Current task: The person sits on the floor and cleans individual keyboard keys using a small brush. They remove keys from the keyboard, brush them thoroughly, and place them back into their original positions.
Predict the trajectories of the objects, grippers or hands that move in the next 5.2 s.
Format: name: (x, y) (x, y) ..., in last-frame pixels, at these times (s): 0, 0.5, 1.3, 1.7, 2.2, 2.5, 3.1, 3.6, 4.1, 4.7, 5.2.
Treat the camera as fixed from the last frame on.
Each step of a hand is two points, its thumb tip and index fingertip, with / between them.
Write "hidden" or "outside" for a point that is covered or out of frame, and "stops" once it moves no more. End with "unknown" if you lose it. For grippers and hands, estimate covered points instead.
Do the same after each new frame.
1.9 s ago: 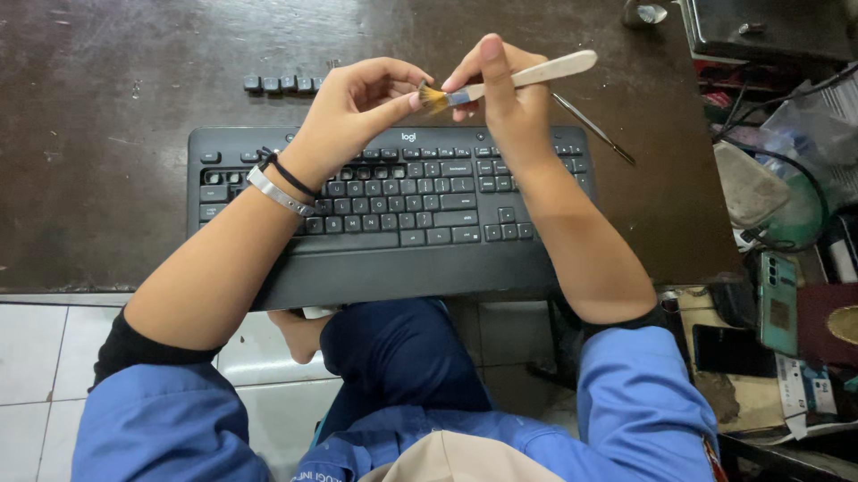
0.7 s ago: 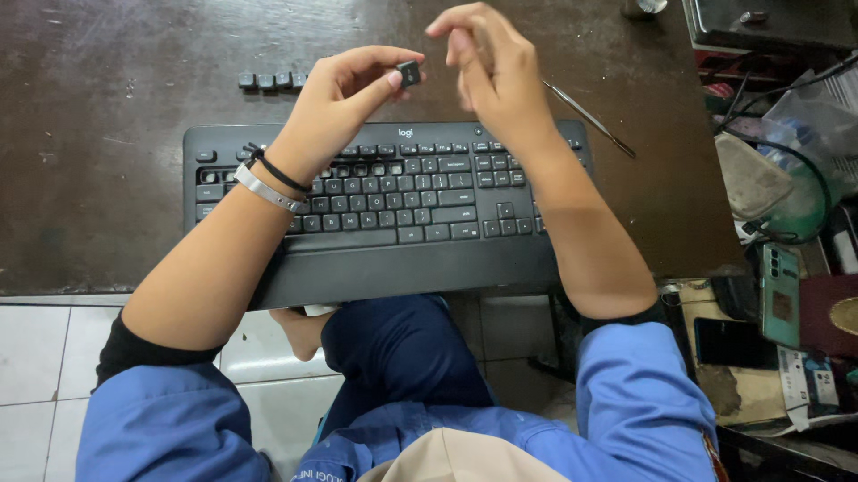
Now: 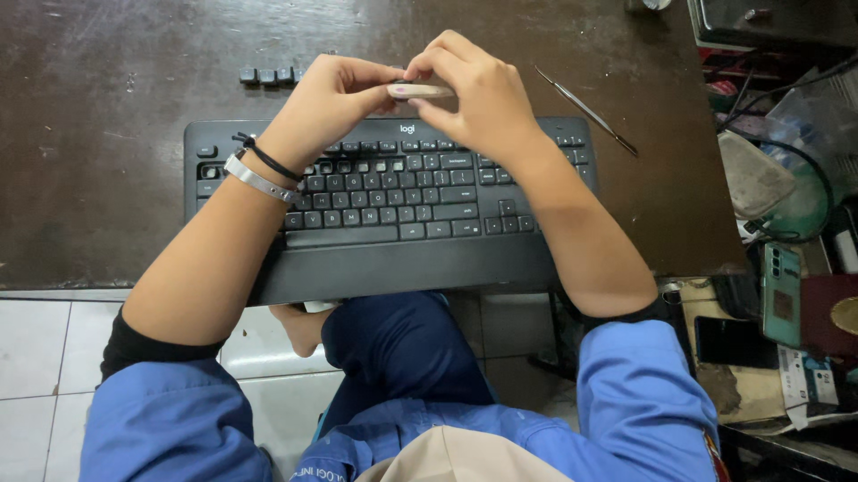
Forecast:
small flat brush with pale wooden handle: (436, 91) (428, 129) (423, 136) (421, 135) (419, 139) (416, 141) (442, 77) (430, 101) (430, 112) (516, 63) (478, 77)
black keycap: (401, 80) (399, 154) (397, 158) stops
black keycap: hidden (397, 71) (397, 71) (397, 71) (397, 71) (397, 71) (397, 71) (410, 80) (381, 36) (392, 49) (399, 56)
left hand: (401, 92)/(419, 91) (382, 154)/(372, 136) (387, 165)/(381, 155) (392, 169)/(379, 149) (388, 166)/(380, 153) (387, 164)/(378, 155) (378, 55)/(376, 58) (376, 60)/(376, 62) (394, 55)/(388, 41) (394, 63)/(391, 37) (401, 72)/(399, 39)
right hand: (415, 105)/(414, 82) (409, 162)/(408, 151) (397, 170)/(409, 159) (403, 166)/(411, 157) (403, 165)/(409, 160) (402, 164)/(411, 158) (470, 82)/(413, 60) (429, 100)/(410, 96) (421, 82)/(392, 62) (529, 43)/(486, 54) (469, 60)/(445, 61)

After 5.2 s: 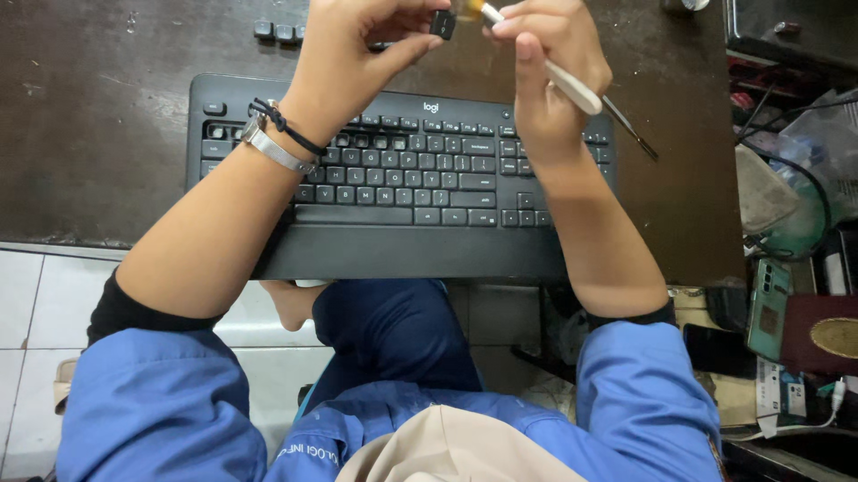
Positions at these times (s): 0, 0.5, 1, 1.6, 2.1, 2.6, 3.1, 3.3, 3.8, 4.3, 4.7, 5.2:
small flat brush with pale wooden handle: (534, 56) (517, 74) (506, 82) (525, 61) (509, 75) (531, 63) (523, 65) (507, 80) (472, 90) (511, 59) (499, 73) (508, 76)
left hand: (439, 43)/(443, 6) (442, 42)/(448, 11) (428, 46)/(448, 23) (432, 42)/(443, 17) (442, 40)/(442, 10) (447, 52)/(442, 23) (443, 51)/(438, 25) (437, 56)/(444, 31) (423, 50)/(440, 26) (438, 45)/(435, 23) (439, 46)/(431, 25) (437, 48)/(433, 30)
right hand: (530, 36)/(497, 35) (510, 57)/(476, 59) (495, 71)/(464, 69) (519, 40)/(489, 49) (493, 62)/(474, 56) (534, 34)/(496, 49) (512, 37)/(483, 57) (486, 59)/(467, 69) (449, 85)/(442, 79) (497, 25)/(484, 49) (487, 46)/(469, 67) (489, 48)/(469, 70)

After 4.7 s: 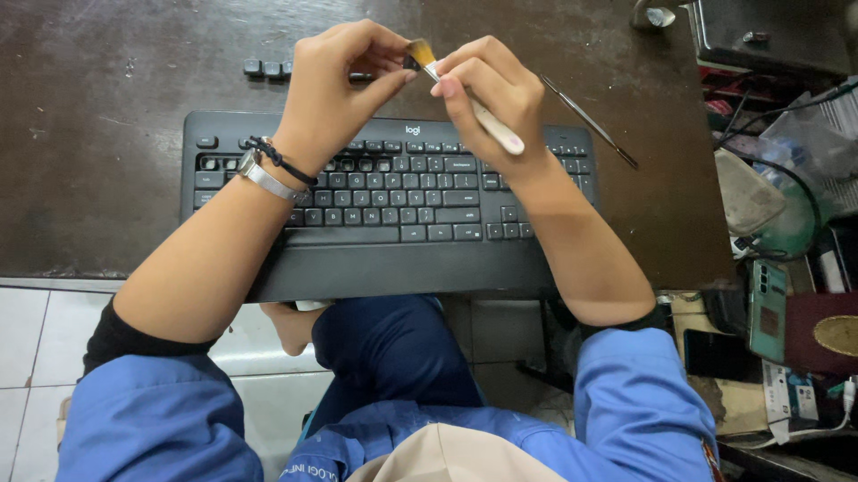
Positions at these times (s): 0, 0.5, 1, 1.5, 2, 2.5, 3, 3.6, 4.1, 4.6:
small flat brush with pale wooden handle: (465, 98) (472, 100) (510, 71) (493, 72) (468, 69) (525, 68) (496, 81) (497, 83) (505, 83) (532, 64)
black keycap: (412, 62) (410, 62) (414, 56) (422, 61) (424, 73) (409, 57) (418, 73) (419, 80) (423, 83) (422, 71)
left hand: (412, 76)/(402, 58) (411, 77)/(405, 62) (417, 72)/(409, 46) (425, 77)/(425, 47) (425, 86)/(434, 67) (416, 74)/(416, 40) (421, 86)/(426, 56) (421, 91)/(431, 62) (430, 100)/(436, 71) (427, 89)/(432, 55)
right hand: (450, 75)/(438, 94) (451, 77)/(437, 97) (482, 27)/(459, 69) (436, 62)/(434, 63) (420, 77)/(444, 69) (564, 48)/(501, 47) (508, 57)/(463, 81) (504, 56)/(466, 80) (524, 43)/(474, 84) (567, 25)/(507, 65)

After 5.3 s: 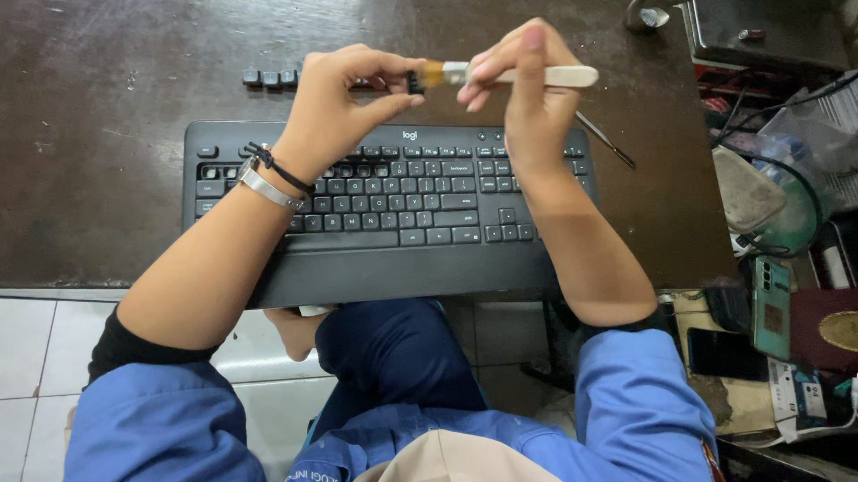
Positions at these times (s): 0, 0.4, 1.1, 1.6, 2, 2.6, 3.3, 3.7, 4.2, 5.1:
small flat brush with pale wooden handle: (509, 75) (489, 86) (485, 113) (480, 106) (477, 94) (498, 71) (506, 73) (526, 72) (463, 88) (480, 101)
right hand: (535, 31)/(482, 77) (505, 45)/(459, 93) (477, 128)/(459, 109) (481, 113)/(449, 104) (476, 64)/(449, 100) (509, 42)/(473, 68) (531, 26)/(479, 81) (543, 16)/(505, 79) (409, 87)/(429, 86) (424, 81)/(422, 77)

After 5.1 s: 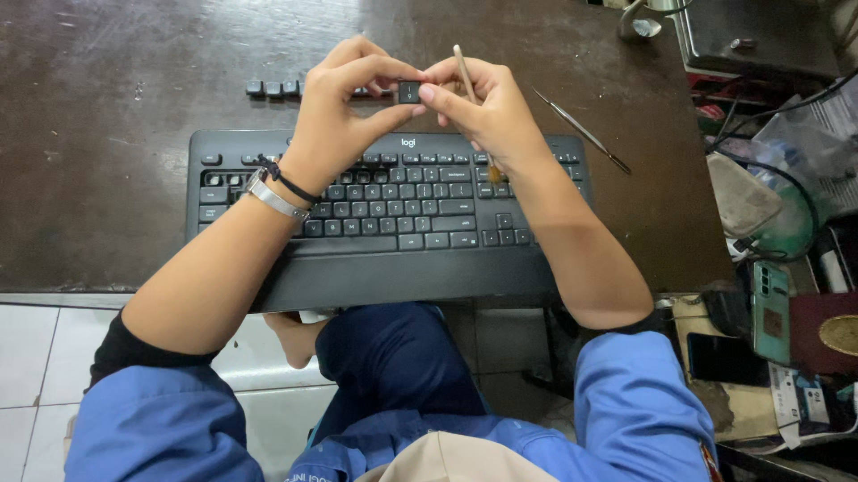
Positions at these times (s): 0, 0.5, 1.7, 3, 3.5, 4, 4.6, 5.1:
small flat brush with pale wooden handle: (476, 110) (483, 99) (474, 80) (468, 84) (451, 99) (435, 119) (422, 164) (413, 164)
black keycap: (409, 92) (407, 91) (404, 100) (394, 88) (399, 92) (398, 117) (368, 170) (367, 173)
left hand: (426, 104)/(421, 81) (421, 108)/(419, 81) (411, 118)/(415, 94) (402, 107)/(407, 78) (408, 109)/(411, 70) (401, 136)/(417, 82) (352, 170)/(357, 165) (355, 173)/(358, 165)
right hand: (421, 91)/(420, 86) (507, 28)/(450, 83) (484, 42)/(459, 78) (459, 66)/(438, 70) (404, 106)/(407, 84) (401, 126)/(401, 113) (393, 172)/(375, 169) (372, 172)/(385, 167)

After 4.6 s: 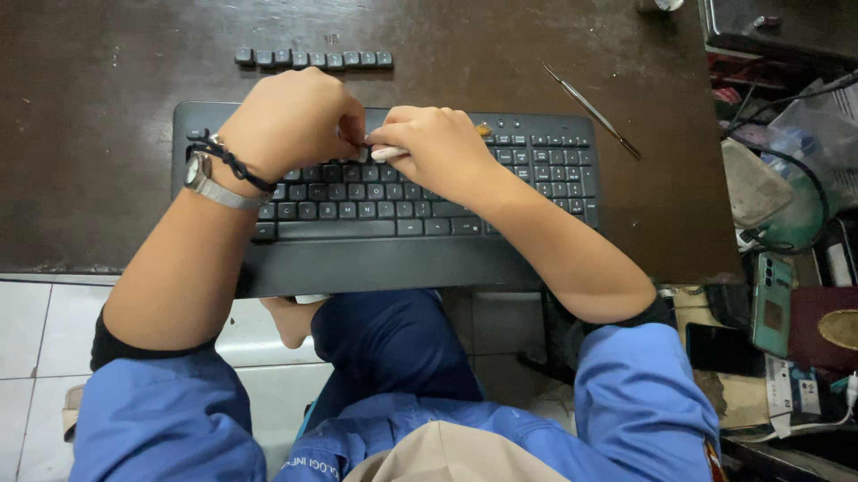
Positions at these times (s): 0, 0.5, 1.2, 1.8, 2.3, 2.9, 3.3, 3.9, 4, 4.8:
small flat brush with pale wooden handle: (424, 143) (413, 143) (449, 94) (424, 121) (425, 127) (436, 143) (437, 148) (441, 149) (440, 149) (417, 142)
black keycap: (366, 149) (364, 152) (405, 131) (387, 136) (384, 140) (378, 149) stops
left hand: (348, 148)/(354, 143) (352, 151)/(355, 143) (391, 139)/(396, 127) (392, 149)/(375, 135) (348, 108)/(362, 116) (375, 154)/(373, 148) (374, 150)/(367, 148) (364, 151)/(371, 148) (368, 149)/(364, 149) (363, 149)/(371, 148)
right hand: (392, 151)/(373, 147) (370, 150)/(384, 146) (409, 120)/(417, 123) (398, 146)/(397, 134) (394, 147)/(399, 136) (386, 161)/(392, 147) (386, 160)/(387, 146) (397, 164)/(396, 148) (386, 162)/(387, 143) (387, 161)/(391, 143)

